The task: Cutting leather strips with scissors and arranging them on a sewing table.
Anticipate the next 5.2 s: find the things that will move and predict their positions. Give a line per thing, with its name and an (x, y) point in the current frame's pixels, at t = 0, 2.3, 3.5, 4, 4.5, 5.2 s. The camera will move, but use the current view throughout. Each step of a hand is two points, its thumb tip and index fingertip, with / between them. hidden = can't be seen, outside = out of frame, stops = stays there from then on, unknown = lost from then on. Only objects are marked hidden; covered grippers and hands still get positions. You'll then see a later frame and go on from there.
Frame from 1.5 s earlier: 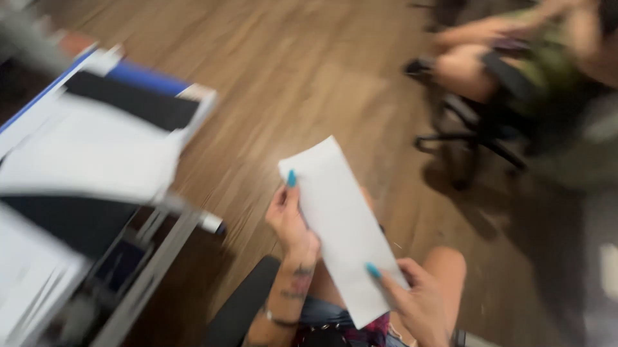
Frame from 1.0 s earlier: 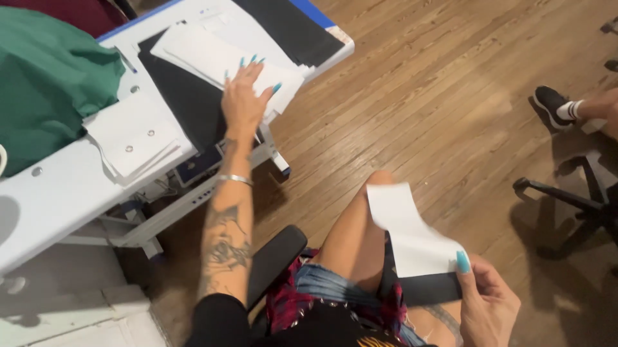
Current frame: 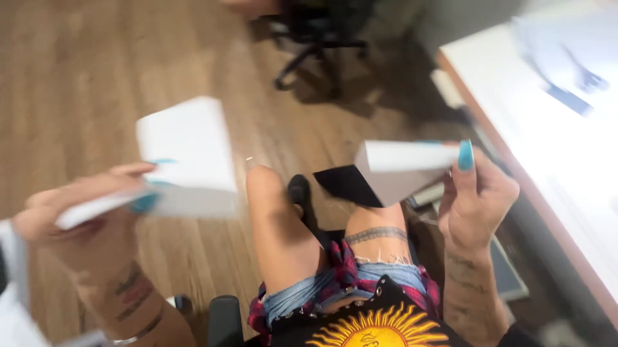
black-and-white joined leather strip: (396, 172) hidden outside outside outside outside
white leather strip: (179, 164) outside outside outside outside outside
right hand: (462, 155)/(444, 149) outside (591, 232)/outside outside outside outside

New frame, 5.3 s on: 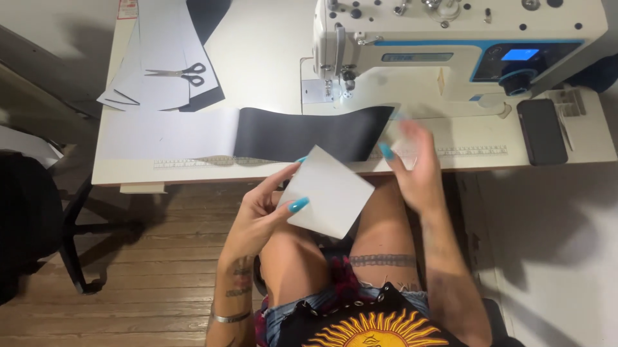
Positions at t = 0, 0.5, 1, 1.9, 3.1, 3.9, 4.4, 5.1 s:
black-and-white joined leather strip: (239, 133) (267, 153) (325, 188) (360, 251) (361, 248) (379, 243) (380, 249) (375, 248)
white leather strip: (326, 192) (349, 211) (410, 244) (404, 217) (387, 214) (388, 217) stops
left hand: (294, 203)/(293, 166) (315, 208)/(331, 172) (374, 234)/(386, 204) (362, 209)/(363, 203) (359, 214)/(348, 197) (362, 216)/(355, 202) (359, 216)/(355, 205) (353, 215)/(349, 205)
right hand: (384, 152)/(405, 119) (401, 156)/(407, 105) (442, 214)/(428, 208) (438, 204)/(468, 228) (423, 213)/(427, 204) (432, 212)/(429, 201) (429, 213)/(427, 199) (428, 218)/(425, 202)

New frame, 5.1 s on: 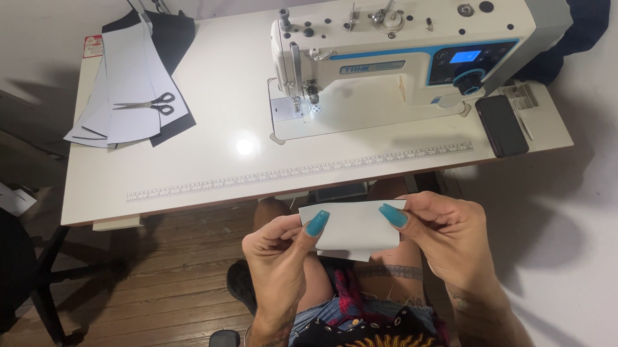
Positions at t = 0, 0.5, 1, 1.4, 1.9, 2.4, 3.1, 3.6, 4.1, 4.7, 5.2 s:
black-and-white joined leather strip: (346, 255) (342, 257) (290, 292) (252, 318) outside (126, 157) (133, 133) (142, 121) stops
white leather strip: (352, 226) (370, 230) (426, 205) (394, 231) (323, 249) (220, 146) (216, 134) (218, 127) stops
left hand: (320, 224)/(316, 215) (343, 226)/(341, 214) (341, 252)/(343, 242) (303, 248)/(307, 256) (215, 288)/(220, 292) (144, 125)/(137, 119) (271, 145)/(276, 120) (274, 141)/(278, 117) stops
right hand: (393, 219)/(389, 203) (382, 217)/(387, 180) (479, 117)/(491, 133) (483, 123)/(488, 132) (419, 153)/(418, 156) (290, 120)/(293, 124) (308, 134)/(310, 122) (289, 161)/(291, 140) (289, 160)/(293, 137) (286, 159)/(295, 123) (292, 145)/(294, 122)

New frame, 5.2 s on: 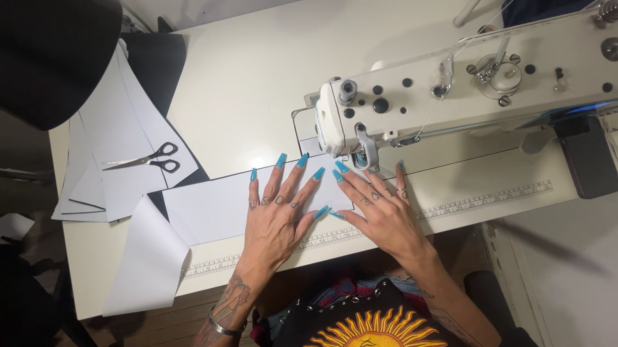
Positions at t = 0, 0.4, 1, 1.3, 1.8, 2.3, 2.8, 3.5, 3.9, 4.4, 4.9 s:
black-and-white joined leather strip: (154, 220) (155, 215) (153, 219) (152, 223) (148, 228) (149, 234) (154, 252) (151, 266) (151, 263) (155, 258) (155, 252)
white leather strip: (249, 202) (249, 199) (249, 200) (247, 203) (246, 204) (249, 208) (250, 221) (245, 229) (248, 227) (249, 220) (250, 217)
left hand: (320, 211)/(319, 176) (320, 208)/(320, 173) (319, 208)/(318, 173) (319, 209)/(319, 174) (319, 211)/(319, 176) (320, 213)/(318, 177) (324, 222)/(319, 183) (325, 229)/(320, 189) (323, 228)/(319, 188) (324, 219)/(320, 179) (322, 221)/(319, 184)
right hand: (340, 212)/(339, 182) (350, 205)/(342, 185) (349, 205)/(340, 183) (349, 207)/(340, 185) (348, 208)/(340, 187) (356, 206)/(352, 187) (513, 180)/(514, 171) (523, 184)/(534, 174) (522, 182)/(534, 173) (521, 180)/(528, 168) (511, 176)/(523, 164)

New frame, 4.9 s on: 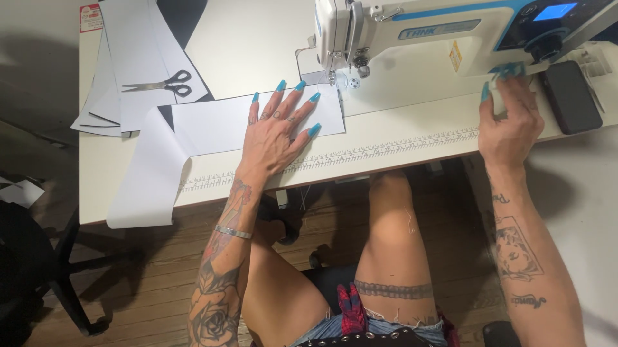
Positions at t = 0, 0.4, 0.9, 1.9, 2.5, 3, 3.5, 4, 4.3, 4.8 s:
black-and-white joined leather strip: (160, 133) (160, 132) (161, 121) (161, 107) (158, 95) (159, 89) (157, 91) (151, 92) (150, 92) (152, 113)
white leather strip: (249, 120) (250, 116) (247, 108) (243, 89) (240, 78) (239, 74) (239, 75) (230, 73) (230, 75) (256, 80)
left hand: (315, 129)/(314, 98) (314, 124)/(314, 92) (312, 113)/(312, 83) (308, 91)/(307, 65) (304, 81)/(306, 54) (305, 83)/(306, 56) (305, 79)/(305, 53) (302, 68)/(296, 38) (299, 61)/(278, 17) (292, 64)/(279, 47)
right hand: (490, 96)/(499, 79) (493, 96)/(509, 72) (493, 96)/(508, 71) (493, 94)/(509, 70) (493, 96)/(505, 76) (488, 96)/(491, 85) (493, 95)/(507, 72) (487, 93)/(508, 72) (483, 95)/(506, 71) (490, 129)/(505, 118)

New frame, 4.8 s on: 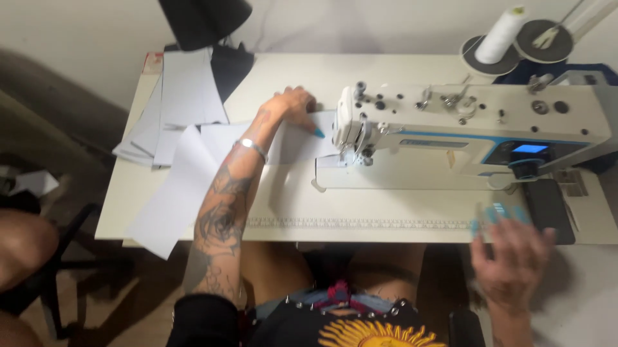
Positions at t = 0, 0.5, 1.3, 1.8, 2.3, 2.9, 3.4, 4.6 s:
black-and-white joined leather strip: (191, 156) (219, 198) (290, 301) (293, 328) (285, 323) (292, 315) (294, 316) (290, 321)
white leather strip: (285, 143) (310, 178) (357, 273) (361, 274) (344, 265) (346, 268) (349, 270) (342, 260)
black-handled scissors: (174, 126) (174, 126) (174, 126) (174, 126) (283, 180) (423, 250) (390, 270) (371, 242)
left hand: (318, 137)/(310, 119) (319, 170)/(313, 170) (351, 275)/(351, 268) (358, 274)/(357, 267) (338, 265)/(335, 253) (339, 269)/(335, 254) (345, 271)/(341, 258) (337, 260)/(335, 248)
right hand: (479, 230)/(493, 225) (487, 241)/(496, 230) (357, 205)/(352, 194) (215, 140)/(223, 119) (255, 141)/(254, 145) (427, 259)/(415, 260) (407, 296)/(399, 284) (378, 255)/(388, 260)

